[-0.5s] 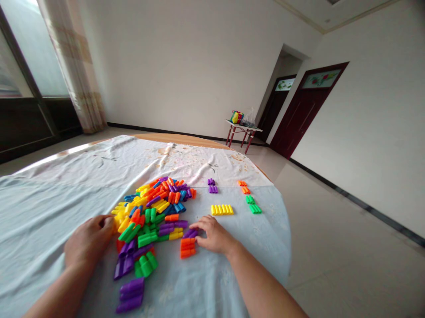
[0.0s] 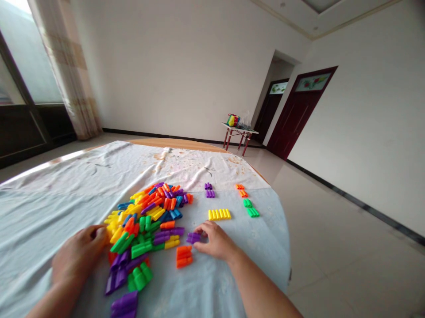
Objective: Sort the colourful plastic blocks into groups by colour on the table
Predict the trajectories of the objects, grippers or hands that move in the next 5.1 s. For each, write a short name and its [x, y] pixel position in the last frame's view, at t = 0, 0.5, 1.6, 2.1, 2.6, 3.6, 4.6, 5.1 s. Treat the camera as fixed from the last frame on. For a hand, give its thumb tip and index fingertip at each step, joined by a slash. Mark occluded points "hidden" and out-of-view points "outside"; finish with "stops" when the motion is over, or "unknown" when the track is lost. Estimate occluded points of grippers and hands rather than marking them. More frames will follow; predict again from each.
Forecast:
small purple block: [194, 238] [216, 193] stops
small purple block: [177, 231] [177, 231] [177, 231] [180, 231] [184, 231] [190, 224] [221, 193] [221, 195]
left hand: [106, 226]/[105, 228] [105, 226]/[107, 230] [104, 228]/[107, 230] [104, 228]/[107, 231] [104, 227]/[106, 229] [163, 224]/[163, 210] unknown
right hand: [196, 246]/[194, 234] [218, 195]/[221, 195] [185, 228]/[182, 227] [185, 229]/[181, 224] [188, 237]/[184, 227] [191, 233]/[190, 222] [220, 194]/[220, 191] [224, 193]/[224, 194]

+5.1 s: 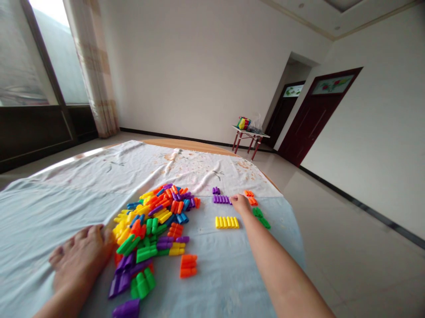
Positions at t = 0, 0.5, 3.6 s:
orange three-tube block: [189, 266] [189, 266] [253, 195]
right hand: [232, 199]/[232, 199] [233, 198]/[232, 195] [253, 196]/[248, 190]

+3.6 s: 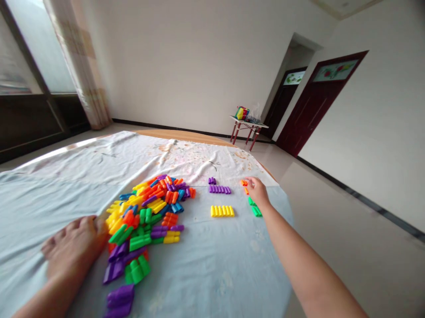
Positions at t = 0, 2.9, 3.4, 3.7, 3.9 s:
orange three-tube block: [248, 185] [255, 192] stops
green three-tube block: [137, 269] [263, 197] [261, 201] stops
right hand: [248, 186]/[243, 179] [266, 201]/[258, 193] [264, 205]/[256, 197] [267, 202]/[258, 192] [254, 197]/[246, 189]

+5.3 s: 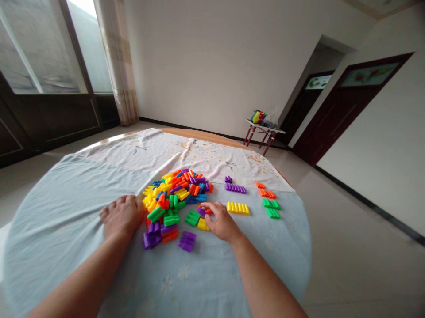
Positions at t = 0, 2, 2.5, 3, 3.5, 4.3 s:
small purple block: [203, 212] [224, 200] [233, 183] [232, 182] [229, 185] [229, 185]
right hand: [207, 217]/[200, 206] [227, 207]/[225, 194] [234, 188]/[232, 182] [234, 186]/[229, 181] [205, 211]/[202, 206] [184, 249]/[188, 236]

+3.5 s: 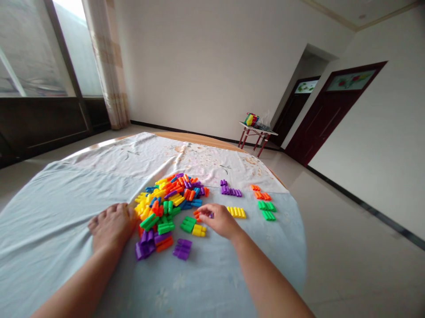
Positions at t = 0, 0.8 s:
right hand: [201, 216]/[198, 212] [180, 257]/[184, 243]

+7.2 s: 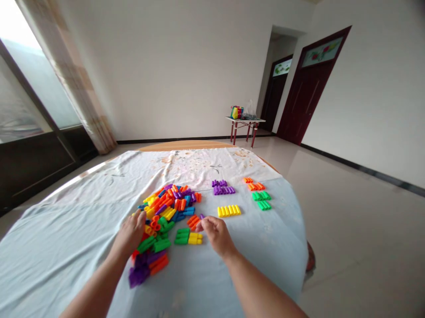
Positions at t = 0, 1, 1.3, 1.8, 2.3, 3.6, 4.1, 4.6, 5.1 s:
small blue block: hidden hidden hidden hidden hidden [228, 230] [228, 233] [240, 227] [249, 223]
pile of colourful blocks: [163, 215] [175, 218] stops
left hand: [144, 216]/[148, 211] [133, 215]/[141, 212] [127, 224]/[136, 223] [134, 222]/[139, 219] [132, 226]/[138, 221] [136, 225]/[140, 226] stops
right hand: [202, 219]/[196, 230] [201, 220]/[197, 226] [200, 221]/[197, 226] [200, 222]/[197, 224] [200, 222]/[197, 225] [228, 236]/[225, 225] [228, 242]/[227, 225] [239, 233]/[238, 222] [250, 229]/[249, 218]

